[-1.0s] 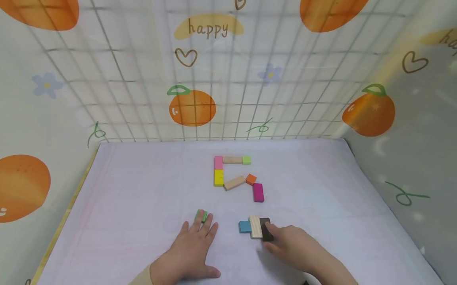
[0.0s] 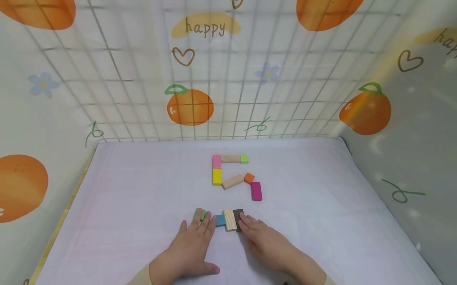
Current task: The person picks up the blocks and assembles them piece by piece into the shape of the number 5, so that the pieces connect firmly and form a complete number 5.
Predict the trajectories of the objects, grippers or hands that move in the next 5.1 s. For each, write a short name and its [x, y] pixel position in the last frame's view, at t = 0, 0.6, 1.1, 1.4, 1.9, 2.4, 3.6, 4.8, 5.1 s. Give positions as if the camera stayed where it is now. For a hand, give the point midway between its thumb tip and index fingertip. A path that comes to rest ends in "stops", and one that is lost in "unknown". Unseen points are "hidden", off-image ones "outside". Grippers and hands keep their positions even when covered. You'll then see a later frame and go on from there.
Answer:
dark brown rectangular block: [239, 220] [265, 213] [265, 214] [262, 213] [258, 213] stops
pale wood-grain rectangular block: [230, 220] [230, 219] [230, 219] [230, 219] [230, 219] [230, 219] [230, 219] [240, 235] [245, 232]
right hand: [255, 229] [274, 223] [281, 219] [276, 219] [270, 219] [270, 218] [268, 216] [259, 242] [263, 240]

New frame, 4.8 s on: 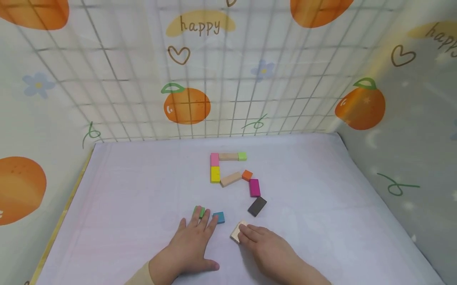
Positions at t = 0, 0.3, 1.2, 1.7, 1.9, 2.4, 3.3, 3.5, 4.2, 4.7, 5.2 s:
pale wood-grain rectangular block: [239, 232] [244, 229] [245, 223] stops
blue square block: [218, 218] [218, 218] [218, 218] [218, 218] [218, 218] [221, 220] [225, 228] [226, 228] [229, 228] [229, 229] [232, 231]
right hand: [258, 238] [262, 235] [263, 231] [263, 230] [263, 230] [265, 227] [269, 226] [270, 227] [267, 231] [265, 234] [265, 235]

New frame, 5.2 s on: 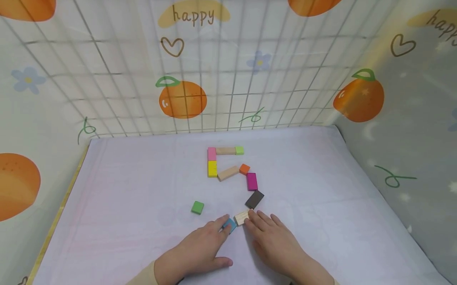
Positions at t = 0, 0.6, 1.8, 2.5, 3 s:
green square block: [197, 207] [198, 207] [217, 217] stops
left hand: [247, 239] [218, 218] [232, 228] stops

